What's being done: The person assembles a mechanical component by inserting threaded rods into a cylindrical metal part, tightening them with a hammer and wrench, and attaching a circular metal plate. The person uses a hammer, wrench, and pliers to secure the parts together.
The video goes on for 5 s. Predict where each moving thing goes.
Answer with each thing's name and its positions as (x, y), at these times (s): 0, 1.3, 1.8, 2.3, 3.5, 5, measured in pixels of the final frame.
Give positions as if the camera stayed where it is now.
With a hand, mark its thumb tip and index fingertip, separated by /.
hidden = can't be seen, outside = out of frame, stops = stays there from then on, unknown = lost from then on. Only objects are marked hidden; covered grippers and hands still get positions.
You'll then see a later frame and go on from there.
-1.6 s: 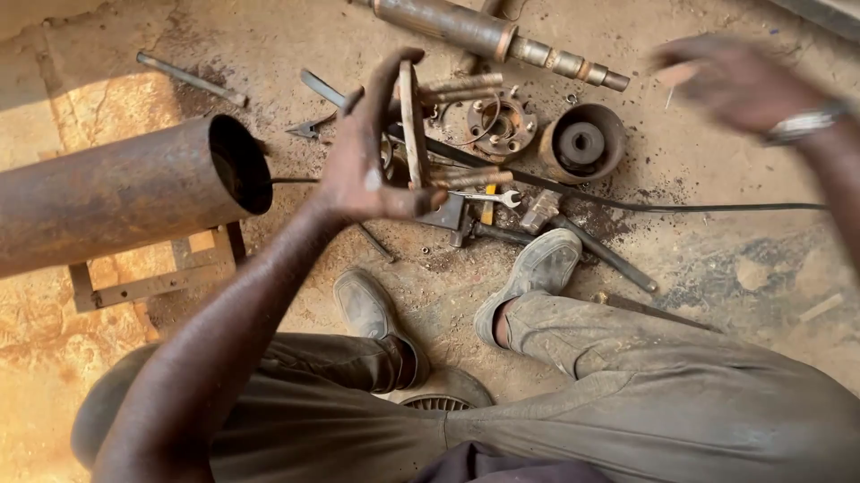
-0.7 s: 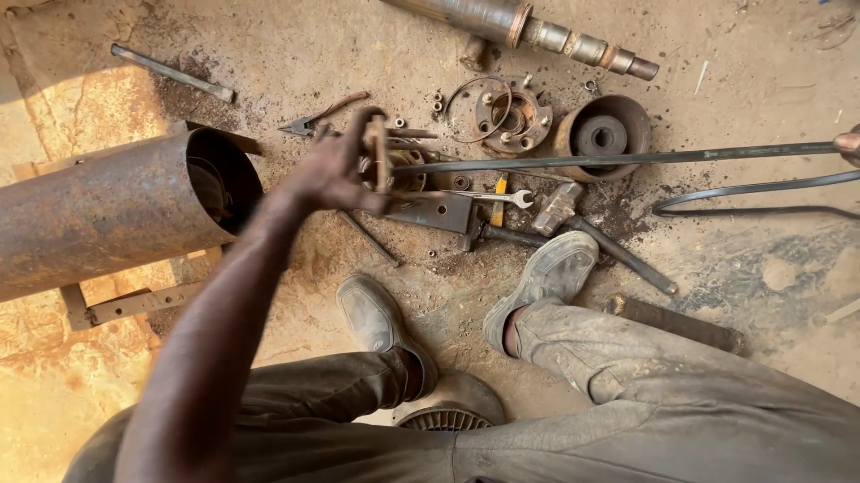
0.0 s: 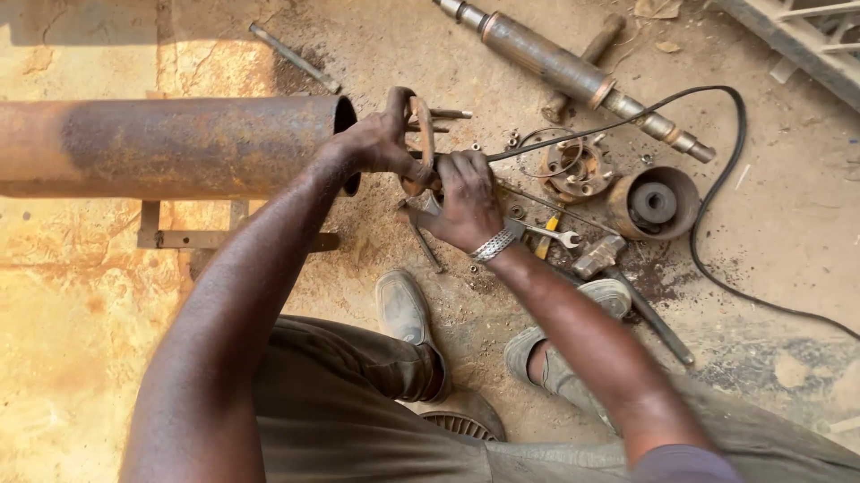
metal ring with threaded studs: (425, 141) (385, 134) (375, 134) (365, 153) stops
black electrical cable: (699, 90) (699, 90) (699, 90) (555, 113) (642, 72) (640, 79)
open tin can of oil: hidden hidden hidden (137, 396) (212, 28) (435, 62)
small oily brush: hidden hidden hidden (127, 422) hidden (448, 28)
left hand: (426, 184)/(406, 105) (224, 82)/(240, 105) (211, 103)/(231, 110) (258, 321)/(220, 319) (122, 20)/(131, 7) (250, 108)/(246, 114)
right hand: (410, 218)/(439, 175) (411, 179)/(426, 188) (421, 150)/(441, 147) (459, 196)/(463, 189) (498, 179)/(500, 155) (527, 45)/(516, 47)

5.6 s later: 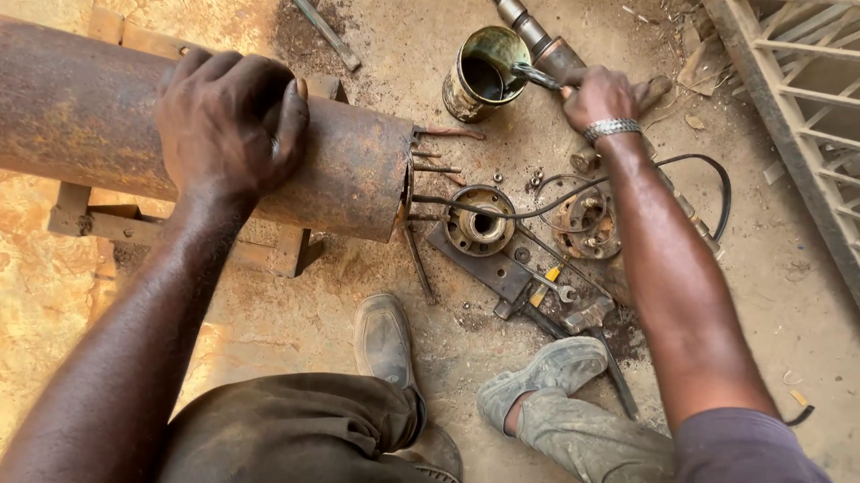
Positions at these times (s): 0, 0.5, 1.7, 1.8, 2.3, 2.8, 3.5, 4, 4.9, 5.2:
small oily brush: (537, 76) (514, 85) (500, 103) (500, 108) (436, 203) (426, 134) (433, 215) (413, 241) (404, 190) (401, 188)
left hand: (288, 89)/(276, 92) (284, 86)/(276, 90) (271, 91)/(274, 92) (270, 92)/(274, 93) (264, 93)/(270, 95) (264, 97)/(271, 99) (276, 87)/(264, 63) (279, 90)/(240, 62) (239, 96)/(257, 104) (237, 100)/(246, 110)
right hand: (586, 101)/(565, 89) (547, 99)/(539, 108) (532, 114)/(528, 112) (526, 124)/(528, 120) (471, 190)/(467, 187) (444, 135)/(444, 133) (450, 234)/(454, 227) (426, 258)/(426, 251) (398, 171)/(398, 165) (392, 170)/(395, 163)

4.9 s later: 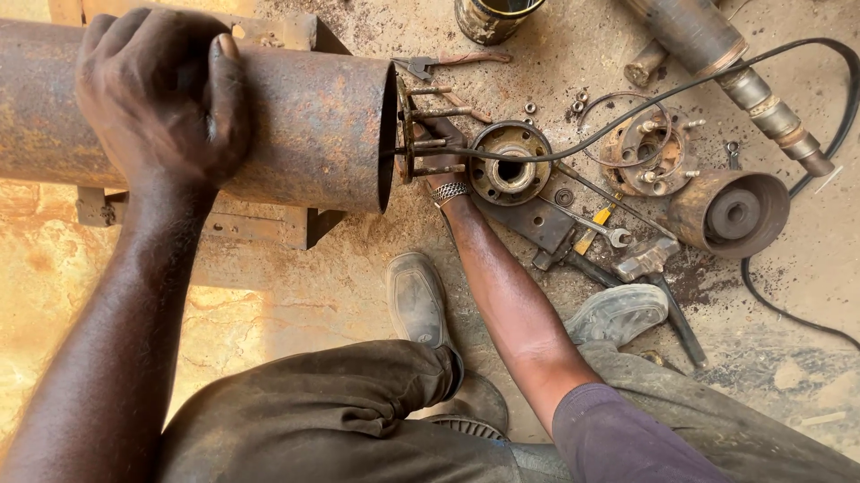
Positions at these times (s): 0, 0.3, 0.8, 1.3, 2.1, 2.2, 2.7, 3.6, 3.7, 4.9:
metal ring with threaded studs: (414, 130) (414, 130) (414, 130) (414, 130) (414, 130) (414, 130) (408, 128) (435, 146) (437, 152) (414, 143)
black electrical cable: (766, 54) (766, 54) (766, 54) (766, 54) (766, 54) (766, 54) (766, 54) (766, 54) (766, 54) (704, 79)
small oily brush: (419, 134) (416, 132) (420, 152) (426, 186) outside outside outside stops
left hand: (186, 56)/(214, 61) (186, 61)/(206, 70) (182, 59)/(209, 63) (202, 39)/(211, 31) (230, 34)/(232, 38) (231, 33)/(232, 40) (210, 38)/(222, 47) (465, 145)/(472, 70) (441, 159)/(450, 94) (383, 156)/(406, 74)
right hand: (413, 112)/(412, 105) (407, 112)/(409, 103) (411, 145)/(412, 132) (426, 193)/(428, 181) outside outside (413, 99)/(436, 115) (427, 172)/(416, 169) (422, 180)/(412, 176) (433, 138)/(419, 122)

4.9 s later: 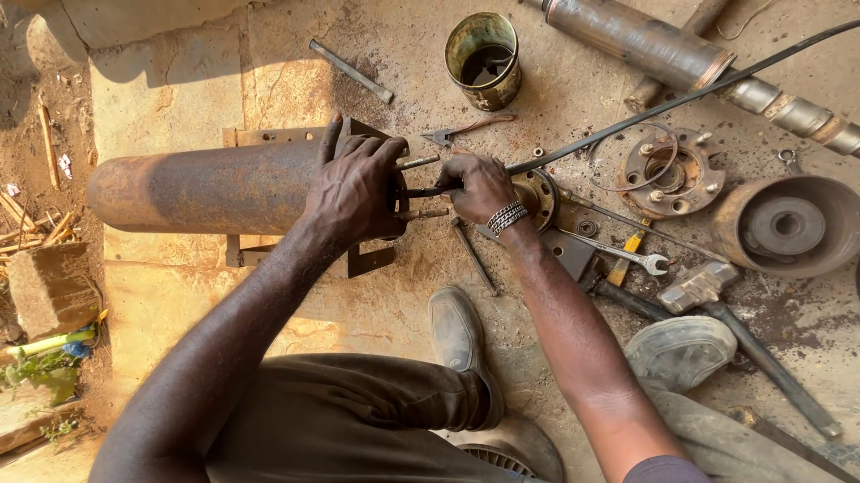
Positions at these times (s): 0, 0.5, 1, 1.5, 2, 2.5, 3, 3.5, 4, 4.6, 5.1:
metal ring with threaded studs: (403, 188) (402, 182) (405, 186) (401, 188) (400, 187) (402, 187) (400, 187) (387, 187) (375, 190) (359, 192) (358, 189)
black electrical cable: (699, 94) (683, 106) stops
steel punch with flared head: (474, 256) hidden hidden hidden hidden hidden hidden hidden (481, 253) (493, 231) (448, 198)
left hand: (399, 203)/(405, 142) (398, 209)/(400, 129) (395, 189)/(416, 134) (402, 230)/(404, 144) (391, 215)/(407, 147) (393, 222)/(409, 153) (398, 243)/(412, 144) (362, 244)/(354, 219) (371, 240)/(377, 201) (387, 250)/(384, 170) (384, 243)/(382, 168)
right hand: (463, 189)/(448, 177) (424, 223)/(429, 204) (417, 217)/(416, 211) (417, 222)/(410, 215) (415, 219)/(410, 215) (417, 219)/(407, 217) (410, 222)/(406, 218) (418, 227)/(424, 198) (500, 280)/(510, 268) (490, 237)/(569, 157) (460, 199)/(545, 172)

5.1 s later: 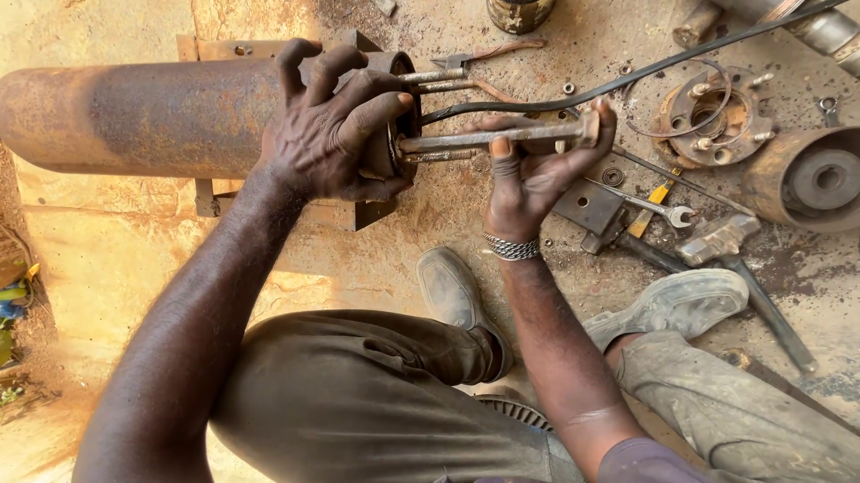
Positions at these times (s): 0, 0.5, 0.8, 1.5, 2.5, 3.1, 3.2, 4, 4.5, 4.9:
steel punch with flared head: (497, 137) (530, 132) (499, 139) (535, 153) (503, 82) (488, 87) (509, 82) (489, 120) (509, 156) (519, 144)
left hand: (403, 188)/(411, 95) (412, 176)/(398, 102) (408, 179)/(384, 109) (401, 172)/(378, 115) (394, 189)/(380, 164) (398, 179)/(376, 155) (395, 179)/(377, 156) (394, 174)/(369, 151) (384, 152)/(372, 152) (380, 163)/(373, 149)
right hand: (507, 139)/(615, 109) (532, 132)/(623, 126) (497, 139)/(589, 119) (538, 147)/(618, 147) (517, 74)/(603, 68) (505, 72)/(586, 67) (513, 80)/(598, 72) (496, 112)/(573, 108) (510, 150)/(594, 137) (520, 137)/(602, 126)

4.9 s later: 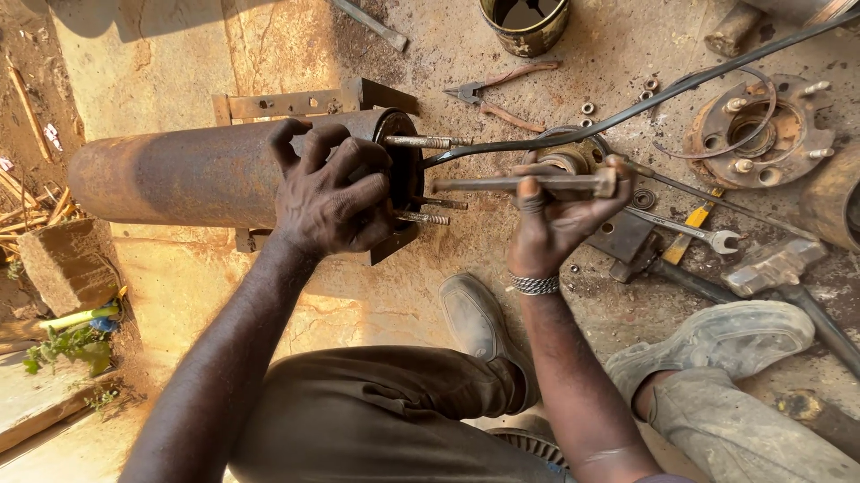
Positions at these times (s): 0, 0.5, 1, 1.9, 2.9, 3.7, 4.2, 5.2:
metal ring with threaded studs: (404, 177) (403, 174) (402, 175) (399, 177) (404, 177) (401, 180) (402, 175) (413, 145)
steel punch with flared head: (524, 182) (521, 116) (530, 163) (488, 178) (510, 164) (493, 175) (556, 168) (545, 134)
left hand: (385, 209)/(377, 198) (382, 202)/(376, 183) (388, 202)/(377, 160) (415, 229)/(395, 115) (413, 226)/(402, 129) (413, 233)/(400, 129) (417, 233)/(408, 124) (573, 143)/(626, 133)
right hand: (524, 176)/(614, 161) (526, 108)/(621, 104) (544, 159)/(636, 145) (497, 173)/(589, 152) (506, 166)/(592, 154) (498, 171)/(587, 152) (552, 158)/(664, 134) (651, 266)/(660, 227)

